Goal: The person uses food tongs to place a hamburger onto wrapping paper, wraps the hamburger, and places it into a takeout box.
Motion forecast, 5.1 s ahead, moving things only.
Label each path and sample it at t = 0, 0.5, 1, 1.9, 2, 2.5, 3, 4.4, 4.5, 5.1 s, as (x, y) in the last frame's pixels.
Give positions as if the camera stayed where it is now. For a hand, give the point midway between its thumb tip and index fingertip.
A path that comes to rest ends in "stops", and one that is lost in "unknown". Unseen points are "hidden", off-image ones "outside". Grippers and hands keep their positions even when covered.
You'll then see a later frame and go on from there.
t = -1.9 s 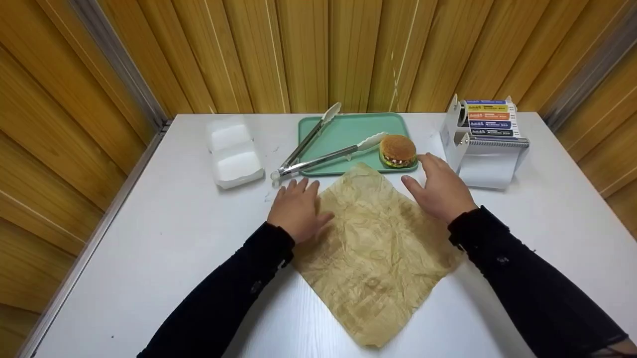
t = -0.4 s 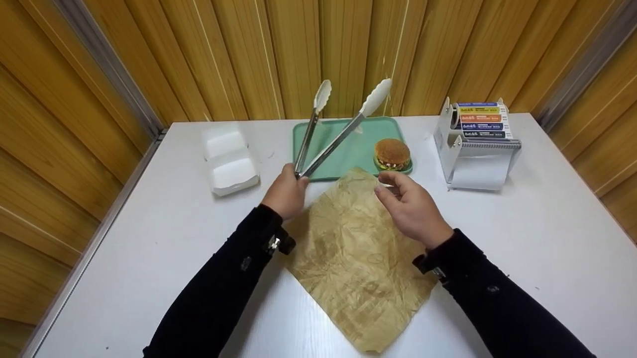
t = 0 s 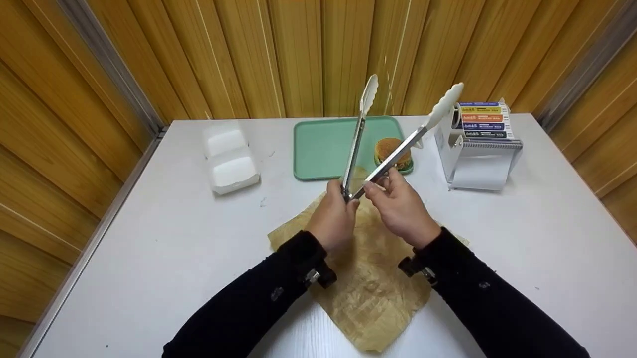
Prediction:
metal tongs with white tips: (383, 151) (404, 142) (426, 139) (425, 174) (425, 176) (427, 176) (422, 194) (416, 220) (416, 217) (414, 168)
hamburger: (392, 153) (392, 153) (392, 153) (392, 153) (392, 153) (392, 154) (374, 171) (356, 215) stops
brown wrapping paper: (366, 259) (366, 259) (367, 251) (360, 230) (359, 230) (359, 231) (360, 229) (360, 238) stops
left hand: (357, 196) (391, 210) (340, 245) (326, 241) stops
right hand: (374, 180) (379, 182) (438, 177) (455, 200) (454, 201) (457, 200) (460, 214) (456, 240) (456, 237) (446, 197)

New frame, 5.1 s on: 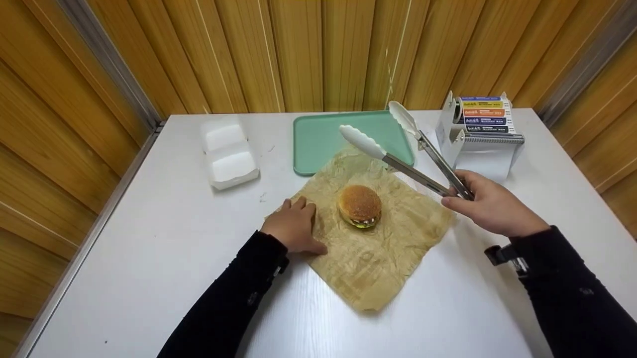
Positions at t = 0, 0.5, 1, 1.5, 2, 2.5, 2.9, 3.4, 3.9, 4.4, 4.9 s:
metal tongs with white tips: (416, 162) (404, 138) (388, 139) (381, 142) (383, 145) (381, 147) stops
right hand: (448, 191) (427, 165) (415, 162) (414, 162) (413, 164) (411, 159) (391, 164) (378, 170) (379, 164) (381, 164) (383, 180)

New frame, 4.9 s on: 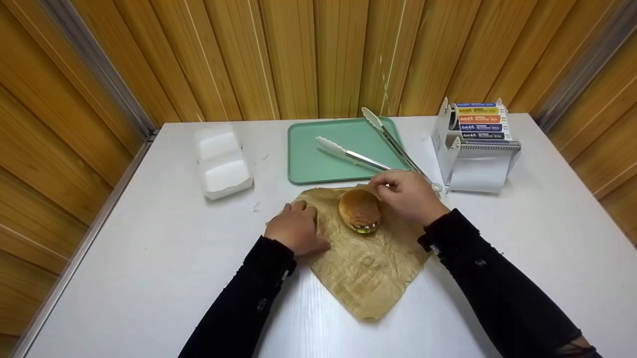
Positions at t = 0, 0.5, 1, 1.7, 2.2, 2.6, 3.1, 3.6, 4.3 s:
brown wrapping paper: (360, 246) (360, 247) (361, 247) (362, 246) (361, 246) (366, 246) (366, 247) (366, 240) (371, 230)
left hand: (328, 232) (327, 231) (327, 231) (327, 230) (336, 218) (368, 232) (370, 238) (369, 236) (369, 232)
right hand: (378, 189) (380, 212) (368, 214) (367, 216) (370, 219) (375, 222) (377, 223) (386, 296) (384, 275)

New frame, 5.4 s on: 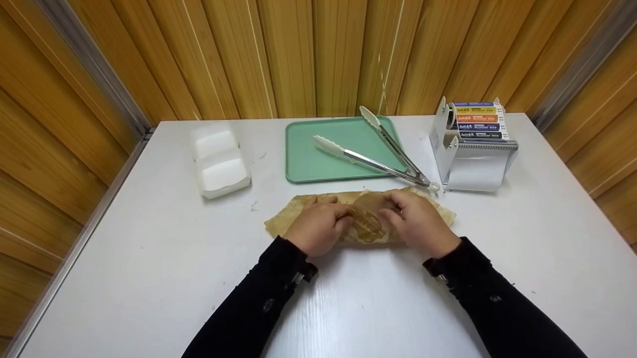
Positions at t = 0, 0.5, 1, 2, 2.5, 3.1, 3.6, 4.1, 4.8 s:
brown wrapping paper: (363, 221) (362, 216) (360, 217) (362, 220) (358, 220) (348, 219) stops
left hand: (360, 222) (357, 199) (356, 194) (372, 224) (366, 220) (334, 214) (292, 223) (286, 219) (294, 206)
right hand: (384, 214) (383, 208) (371, 215) (360, 219) (358, 223) (359, 227) (356, 225) (347, 216) (350, 205)

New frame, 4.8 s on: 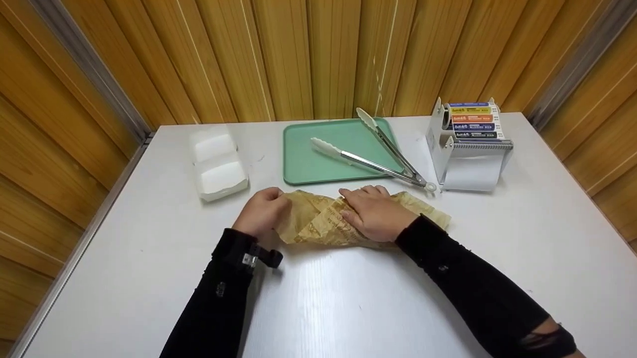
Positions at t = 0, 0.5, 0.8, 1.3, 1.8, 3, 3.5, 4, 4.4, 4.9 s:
brown wrapping paper: (341, 221) (339, 221) (336, 221) (334, 221) (334, 220) (361, 215) (362, 218) (363, 225) (364, 225) (356, 226)
left hand: (291, 208) (301, 203) (305, 201) (308, 202) (312, 186) (351, 207) (358, 210) (364, 227) (363, 227) (361, 232)
right hand: (346, 206) (344, 206) (339, 208) (341, 210) (342, 210) (348, 217) (359, 212) (361, 218) (370, 217) (357, 231)

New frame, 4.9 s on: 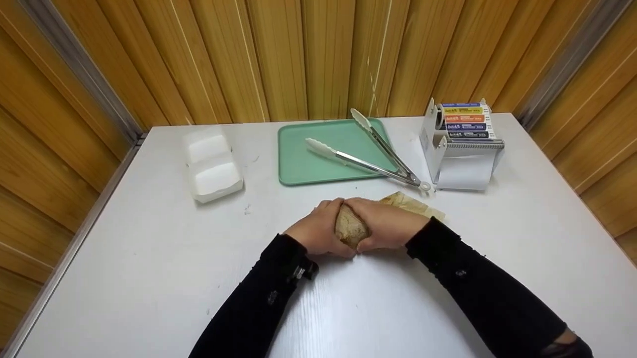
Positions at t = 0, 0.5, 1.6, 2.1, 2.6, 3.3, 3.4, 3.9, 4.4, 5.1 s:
brown wrapping paper: (352, 226) (356, 227) (379, 225) (381, 223) (379, 221) (367, 220) (366, 221) (351, 215) (347, 220) (346, 220)
left hand: (357, 231) (359, 230) (369, 246) (371, 229) (365, 225) (368, 228) (367, 226) (359, 217) (347, 200) (333, 204)
right hand: (353, 231) (351, 230) (427, 225) (421, 209) (411, 194) (383, 194) (380, 196) (356, 213) (354, 223) (354, 220)

